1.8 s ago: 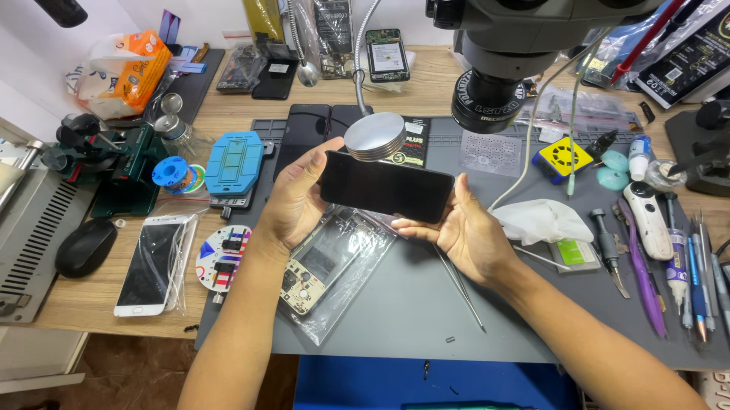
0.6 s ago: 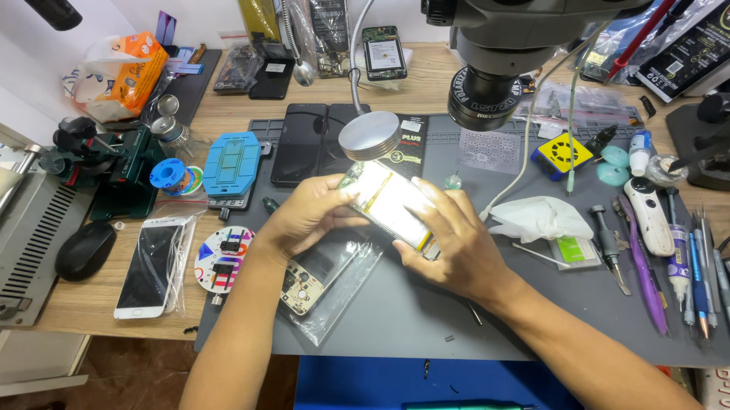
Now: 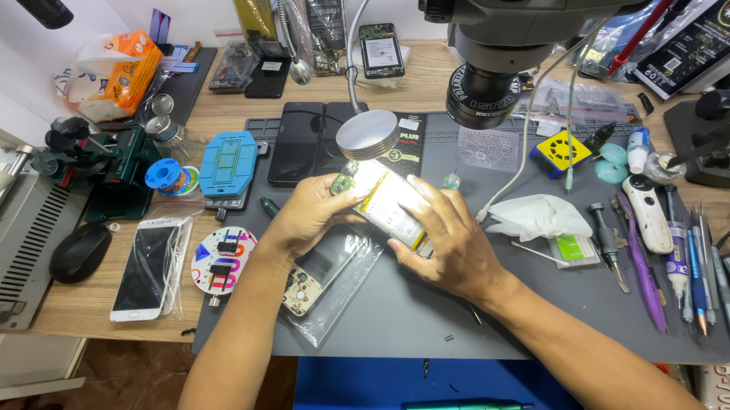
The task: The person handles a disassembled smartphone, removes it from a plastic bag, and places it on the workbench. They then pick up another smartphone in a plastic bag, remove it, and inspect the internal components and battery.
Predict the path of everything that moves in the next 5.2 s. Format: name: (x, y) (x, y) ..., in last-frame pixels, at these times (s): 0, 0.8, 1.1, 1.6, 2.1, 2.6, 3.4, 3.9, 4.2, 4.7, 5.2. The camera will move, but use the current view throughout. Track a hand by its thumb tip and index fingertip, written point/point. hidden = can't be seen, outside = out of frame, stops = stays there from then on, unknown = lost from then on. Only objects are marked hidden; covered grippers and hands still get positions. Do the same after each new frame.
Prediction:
disassembled smartphone with exposed battery: (390, 205) (373, 210) (372, 208) (373, 208) (372, 208) (373, 208) (364, 202) (369, 207) (379, 250) (393, 266) (399, 262)
left hand: (368, 192)/(372, 184) (361, 168)/(369, 164) (362, 166)/(368, 162) (362, 166)/(368, 163) (361, 167)/(368, 164) (362, 167)/(368, 163) (347, 160)/(356, 154) (346, 165)/(352, 155) (357, 209)/(366, 200) (366, 225)/(378, 225) (381, 219)/(391, 218)
right hand: (393, 240)/(400, 201) (396, 235)/(396, 204) (394, 234)/(393, 206) (392, 235)/(393, 206) (391, 234)/(393, 206) (391, 235)/(392, 206) (399, 224)/(393, 205) (405, 222)/(398, 208) (403, 242)/(393, 227) (409, 217)/(406, 231) (418, 215)/(412, 225)

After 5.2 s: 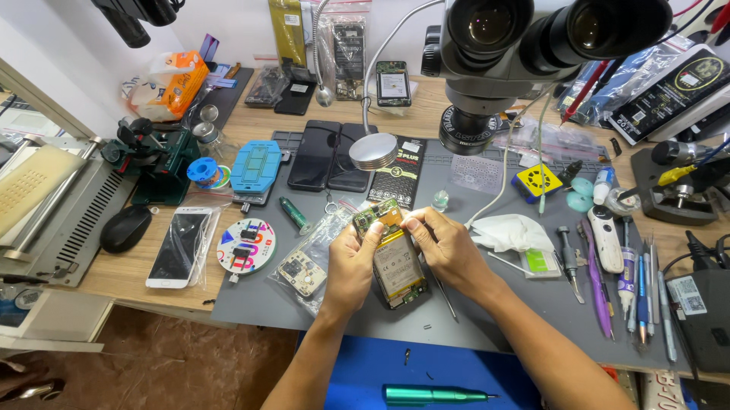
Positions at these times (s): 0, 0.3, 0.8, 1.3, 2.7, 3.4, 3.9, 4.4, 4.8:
disassembled smartphone with exposed battery: (391, 255) (395, 254) (396, 254) (398, 253) (391, 247) (363, 229) (364, 233) (431, 254) (432, 256)
clear zip bag with white phone back cover: (308, 265) (308, 265) (308, 265) (308, 265) (308, 265) (308, 265) (308, 265) (299, 257) (287, 215)
metal tweezers: (446, 297) (446, 297) (446, 297) (446, 297) (446, 297) (446, 297) (464, 256) (456, 251) (450, 248)
left hand: (380, 218)/(389, 219) (385, 219)/(393, 218) (386, 221)/(394, 218) (390, 221)/(397, 219) (395, 251)/(381, 207) (366, 238)/(347, 206) (363, 239)/(345, 210) (365, 268)/(346, 236) (280, 233)/(282, 231)
right hand: (410, 218)/(405, 227) (413, 218)/(410, 227) (413, 219)/(411, 228) (415, 218)/(416, 230) (402, 227)/(396, 222) (416, 225)/(420, 218) (468, 269)/(475, 247) (448, 261)/(449, 241) (445, 265)/(448, 243)

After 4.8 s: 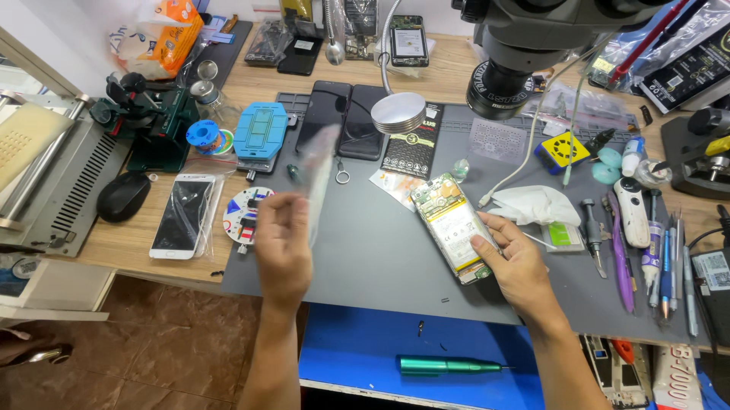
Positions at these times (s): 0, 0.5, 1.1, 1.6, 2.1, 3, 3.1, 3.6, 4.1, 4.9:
disassembled smartphone with exposed battery: (455, 229) (451, 230) (467, 217) (468, 218) (469, 222) (459, 250) (456, 254) (418, 242) (403, 235) (405, 206)
clear zip bag with white phone back cover: (316, 182) (313, 200) (355, 228) (377, 223) (378, 226) (360, 241) (360, 242) (367, 243) (368, 239) (405, 204)
metal tweezers: (563, 247) (647, 268) stops
left hand: (297, 203)/(299, 201) (293, 191)/(303, 162) (362, 186)/(371, 194) (384, 183)/(394, 177) (405, 199)/(406, 170) (432, 283)/(435, 202) (425, 282)/(442, 207) (436, 271)/(452, 204) (404, 268)/(401, 191) (350, 217)/(314, 185)
right hand: (470, 238)/(472, 215) (468, 241)/(470, 216) (490, 230)/(491, 204) (491, 225)/(488, 200) (492, 227)/(487, 203) (478, 243)/(468, 220) (471, 244)/(460, 224) (451, 224)/(436, 214) (436, 215)/(422, 210) (461, 181)/(452, 175)

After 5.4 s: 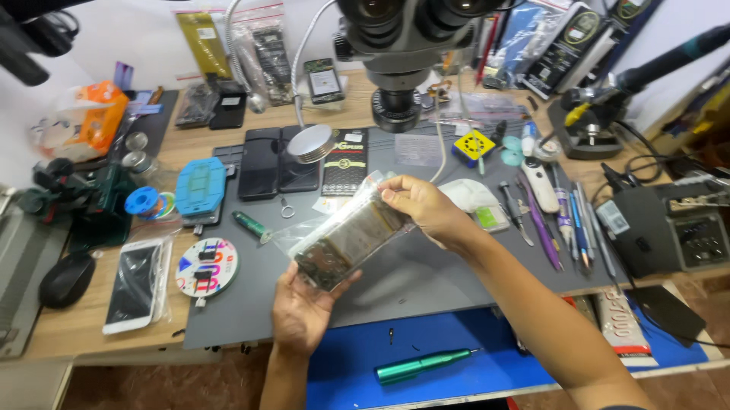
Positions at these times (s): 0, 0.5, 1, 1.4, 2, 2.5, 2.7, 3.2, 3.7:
disassembled smartphone with exposed battery: (346, 239) (334, 249) (334, 248) (331, 249) (331, 253) (332, 263) (329, 266) (332, 260) (323, 264)
clear zip bag with white phone back cover: (340, 237) (333, 244) (331, 242) (329, 243) (327, 247) (322, 256) (323, 259) (325, 254) (318, 263)
left hand: (292, 262)/(317, 243) (356, 275)/(345, 249) (287, 241)/(294, 232) (278, 239)/(276, 234) (291, 241)/(292, 242) (305, 244)/(305, 244) (305, 243)/(303, 242) (301, 244)/(301, 241) (326, 271)/(320, 253)
right hand: (385, 194)/(379, 191) (332, 226)/(325, 231) (346, 217)/(341, 200) (356, 214)/(355, 210) (340, 227)/(342, 225) (317, 243)/(318, 236) (317, 234)/(324, 228) (326, 239)/(331, 226) (391, 183)/(383, 188)

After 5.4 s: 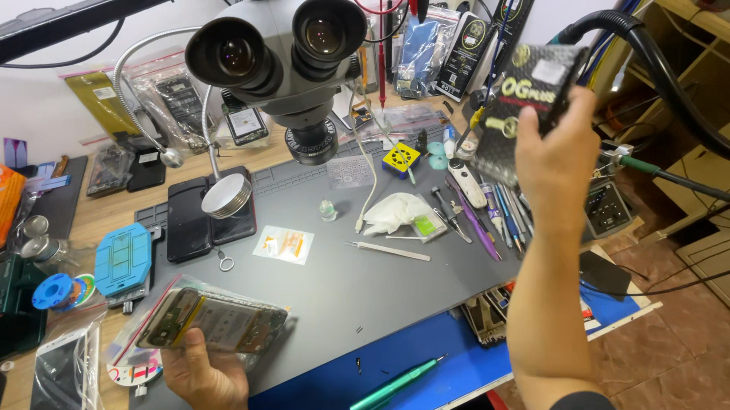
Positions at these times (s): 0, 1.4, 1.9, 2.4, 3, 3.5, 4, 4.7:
disassembled smartphone with exposed battery: (214, 322) hidden hidden (293, 297) (296, 309) (302, 312) (298, 304) (299, 306)
clear zip bag with white phone back cover: (209, 323) hidden hidden (288, 287) (290, 304) (295, 305) (292, 298) (292, 299)
black OG Plus screen protector package: (527, 108) (459, 63) (462, 60) (467, 45) (458, 58) (486, 45) (486, 59) (486, 51)
right hand: (530, 111)/(555, 103) (452, 73)/(464, 67) (460, 71)/(474, 66) (458, 57)/(465, 61) (461, 66)/(466, 66) (472, 68)/(497, 59) (466, 69)/(483, 63) (455, 85)/(485, 59)

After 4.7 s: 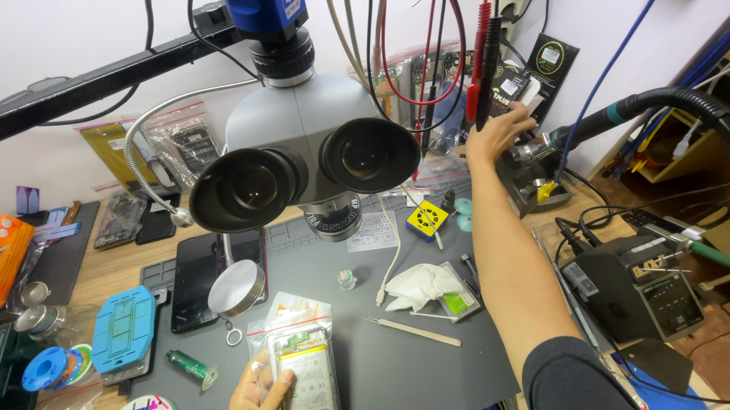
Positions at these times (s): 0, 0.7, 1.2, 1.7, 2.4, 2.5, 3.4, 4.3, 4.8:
disassembled smartphone with exposed battery: (306, 371) (303, 373) (301, 371) (303, 383) (303, 396) (303, 399) outside (304, 389) (293, 323)
clear zip bag with white phone back cover: (299, 363) (296, 365) (294, 363) (297, 376) (299, 391) (298, 394) outside (302, 383) (291, 317)
black OG Plus screen protector package: (508, 91) (491, 109) stops
left hand: (290, 373)/(277, 348) (288, 373)/(276, 345) (286, 374)/(276, 349) (284, 379)/(275, 350) (280, 371)/(282, 343) (279, 375)/(279, 344) (218, 376)/(226, 375) outside outside
right hand: (477, 130)/(510, 107) (441, 132)/(456, 130) (454, 97)/(454, 112) (402, 134)/(398, 120) (420, 235)/(422, 211) (403, 301)/(394, 283) (307, 349)/(308, 334) (308, 387)/(303, 371) (294, 318)/(292, 292)

